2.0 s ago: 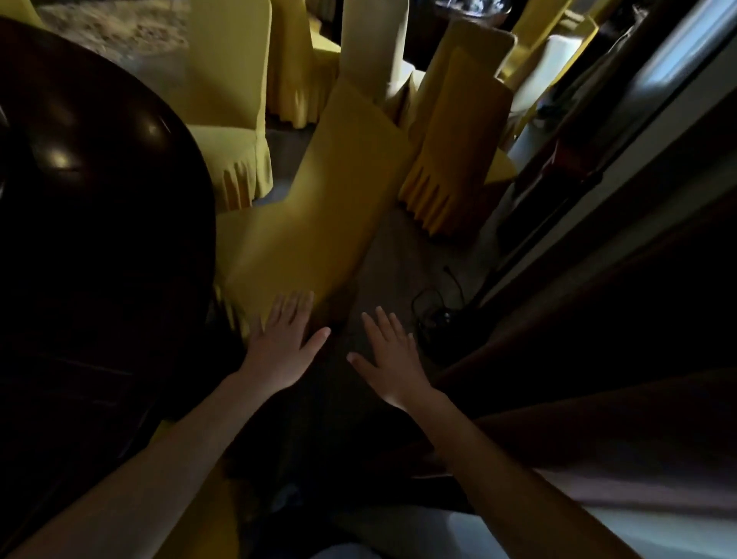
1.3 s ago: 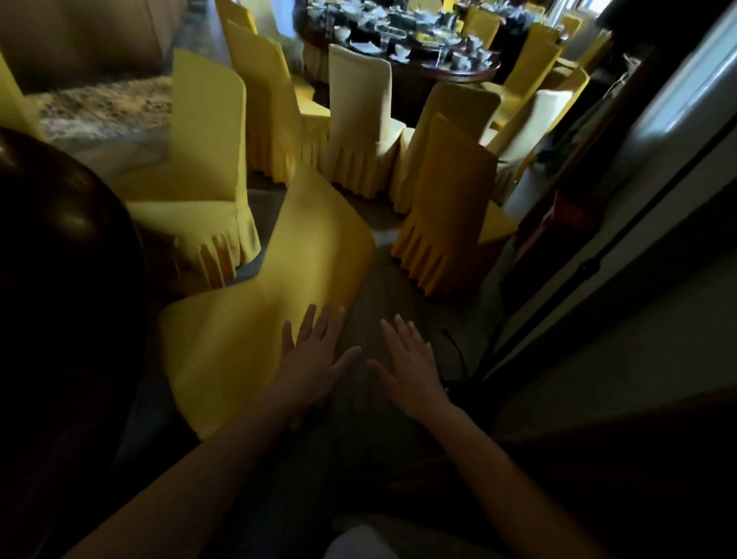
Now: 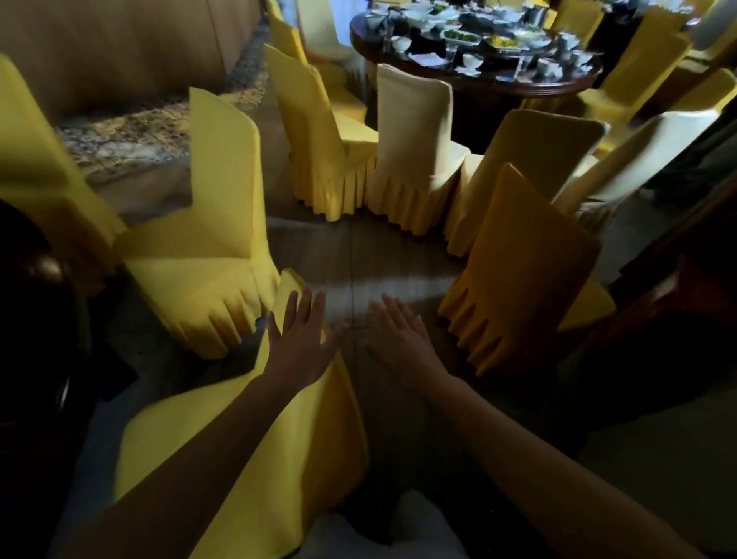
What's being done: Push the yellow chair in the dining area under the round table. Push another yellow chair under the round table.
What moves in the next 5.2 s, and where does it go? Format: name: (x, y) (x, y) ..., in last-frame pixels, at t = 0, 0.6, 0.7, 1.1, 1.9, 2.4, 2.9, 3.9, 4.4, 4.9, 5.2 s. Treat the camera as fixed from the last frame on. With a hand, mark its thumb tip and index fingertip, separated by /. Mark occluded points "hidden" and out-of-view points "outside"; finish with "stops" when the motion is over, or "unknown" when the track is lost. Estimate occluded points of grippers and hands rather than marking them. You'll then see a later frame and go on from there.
yellow covered chair: (271, 444) (271, 444) (271, 444) (261, 442) (218, 448) (176, 453) (154, 451) (143, 455) (146, 450) (152, 338) (152, 338)
left hand: (342, 320)/(321, 285) (281, 287)/(238, 279) (287, 304)/(241, 302) (356, 363)/(312, 375) (279, 389)/(246, 407) (207, 399)/(174, 426) (122, 409)/(100, 437) (95, 420)/(65, 438) unknown
right hand: (363, 339)/(373, 295) (277, 289)/(252, 274) (282, 301)/(254, 295) (325, 326)/(292, 338) (265, 326)/(238, 323) (197, 345)/(180, 332) (125, 355)/(111, 339) (93, 361)/(90, 340) (107, 357)/(100, 339) (175, 257)/(146, 240) (250, 182)/(234, 167)

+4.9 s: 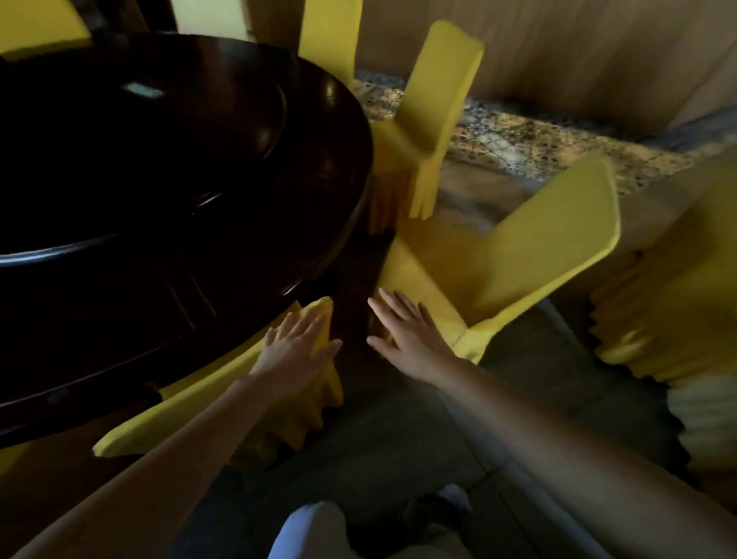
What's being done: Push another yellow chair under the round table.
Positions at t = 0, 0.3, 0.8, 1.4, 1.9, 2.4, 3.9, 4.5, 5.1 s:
yellow covered chair: (489, 271) (489, 271) (489, 271) (489, 271) (489, 271) (489, 271) (435, 248) (406, 239) (404, 239)
left hand: (339, 340)/(327, 305) (512, 318)/(494, 279) (711, 319)/(684, 278) outside/(724, 197) (680, 159)/(667, 133) (623, 142)/(590, 125) (545, 173)/(508, 192) (505, 155)/(465, 178) (490, 162)/(472, 183)
right hand: (368, 334)/(371, 295) (521, 326)/(527, 290) (695, 340)/(719, 304) (734, 252)/outside (697, 170)/(698, 148) (624, 135)/(604, 118) (536, 158)/(512, 163) (501, 146)/(472, 158) (500, 140)/(480, 151)

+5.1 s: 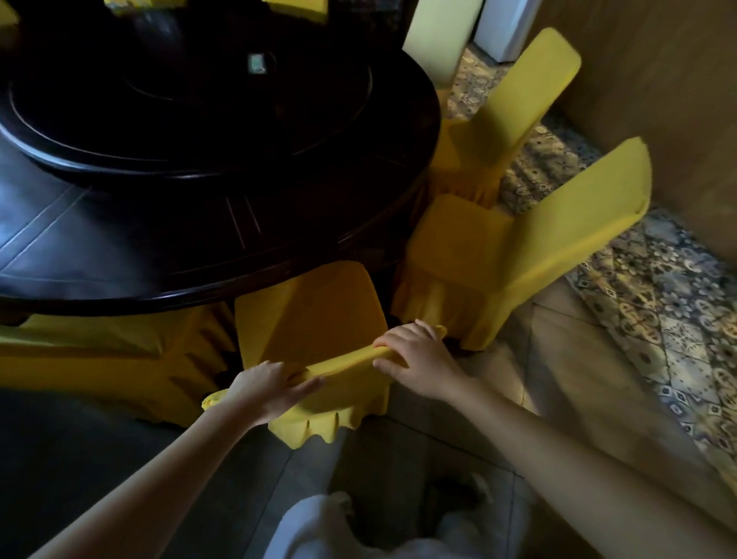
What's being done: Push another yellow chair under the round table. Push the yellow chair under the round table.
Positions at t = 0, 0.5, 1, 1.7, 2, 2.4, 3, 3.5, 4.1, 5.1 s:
yellow covered chair: (320, 352) (373, 313) stops
yellow covered chair: (501, 254) (501, 254) (501, 254) (501, 254) (501, 254) (501, 254) (513, 242) (516, 241) (499, 231) (459, 200)
left hand: (325, 375)/(308, 375) (501, 314)/(480, 280) (711, 303)/(688, 263) outside outside/(731, 167) (713, 167)/(697, 142) (658, 193)/(631, 173) (659, 186)/(635, 199) (624, 169)/(587, 188) (544, 137)/(504, 155)
right hand: (371, 359)/(371, 345) (508, 323)/(501, 299) (722, 321)/(733, 291) outside outside (716, 173)/(709, 162) (666, 160)/(642, 149) (651, 164)/(627, 161) (611, 151)/(584, 157) (528, 129)/(514, 129)

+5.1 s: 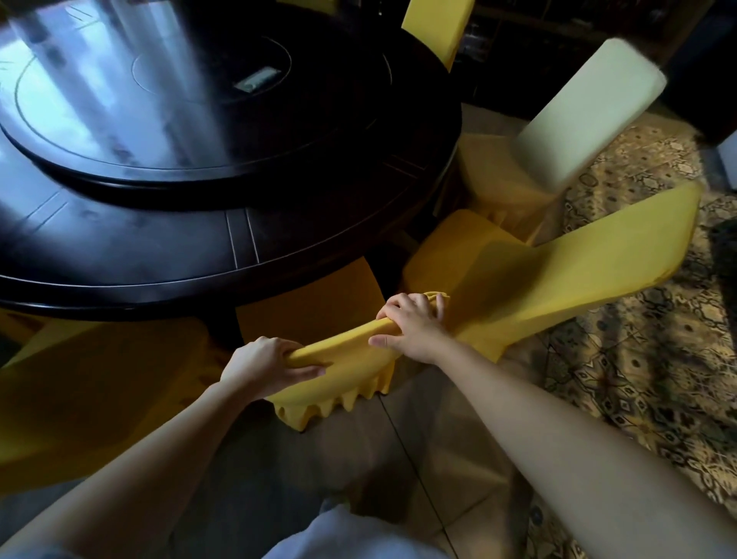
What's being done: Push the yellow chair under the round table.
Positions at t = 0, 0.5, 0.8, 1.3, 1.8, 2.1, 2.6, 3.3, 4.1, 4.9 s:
yellow covered chair: (328, 346) (327, 349) (324, 350) (448, 281) stops
yellow covered chair: (524, 282) (524, 282) (524, 282) (524, 282) (524, 282) (524, 282) (524, 282) (524, 282) (524, 282) (537, 263)
left hand: (328, 370)/(306, 345) (328, 366)/(309, 347) (319, 375)/(310, 344) (363, 338)/(336, 295) (606, 300)/(567, 251) (708, 303)/(690, 252) outside (719, 181)/(694, 155) (731, 203)/(647, 197) (700, 231)/(647, 236)
right hand: (368, 334)/(376, 315) (369, 333)/(378, 313) (371, 336)/(379, 310) (407, 330)/(414, 286) (606, 310)/(610, 274) (720, 313)/(735, 281) outside (717, 186)/(714, 163) (695, 210)/(655, 201) (683, 212)/(656, 205)

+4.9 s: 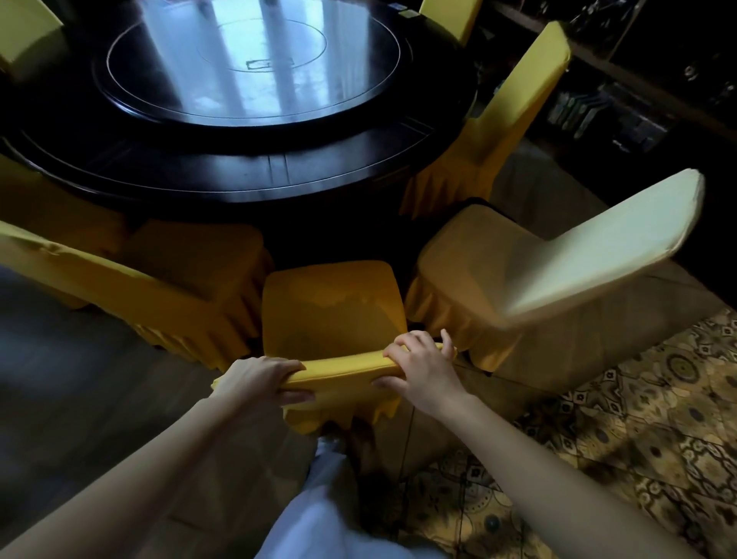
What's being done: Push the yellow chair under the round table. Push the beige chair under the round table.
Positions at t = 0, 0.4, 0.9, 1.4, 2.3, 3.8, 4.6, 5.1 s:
yellow covered chair: (334, 346) (338, 324) (337, 296) (333, 270) (331, 263) (441, 234) stops
left hand: (317, 396)/(313, 365) (325, 345)/(319, 326) (329, 294)/(321, 281) (321, 254)/(315, 244) (322, 240)/(315, 233) outside outside outside/(720, 150)
right hand: (374, 375)/(384, 352) (378, 329)/(386, 310) (379, 280)/(384, 268) (368, 245)/(374, 236) (366, 228)/(374, 221) outside outside outside

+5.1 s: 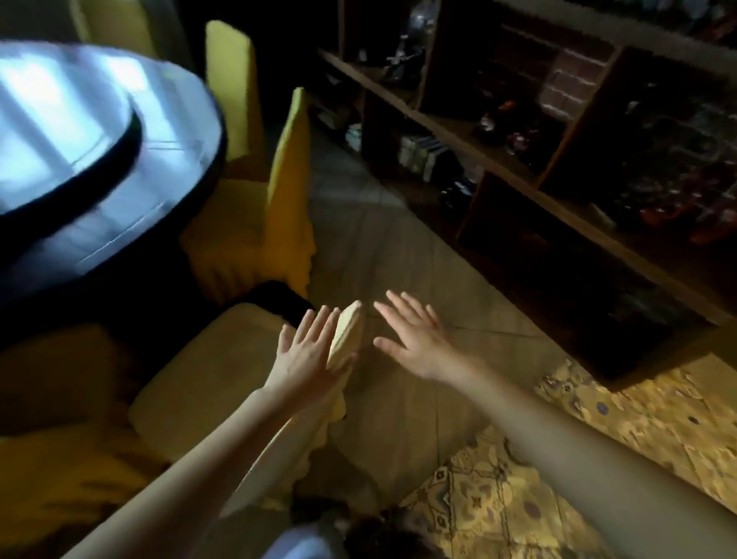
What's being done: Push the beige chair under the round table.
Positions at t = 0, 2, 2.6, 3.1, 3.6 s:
beige covered chair: (253, 398) (230, 389) (213, 362) (203, 330) (199, 322)
left hand: (360, 351)/(337, 305) (214, 444)/(181, 456) (198, 377)/(170, 380) (180, 327)/(153, 331) (175, 310)/(150, 319)
right hand: (373, 336)/(375, 300) (273, 366)/(267, 358) (252, 315)/(249, 307) (232, 276)/(230, 269) (222, 265)/(218, 257)

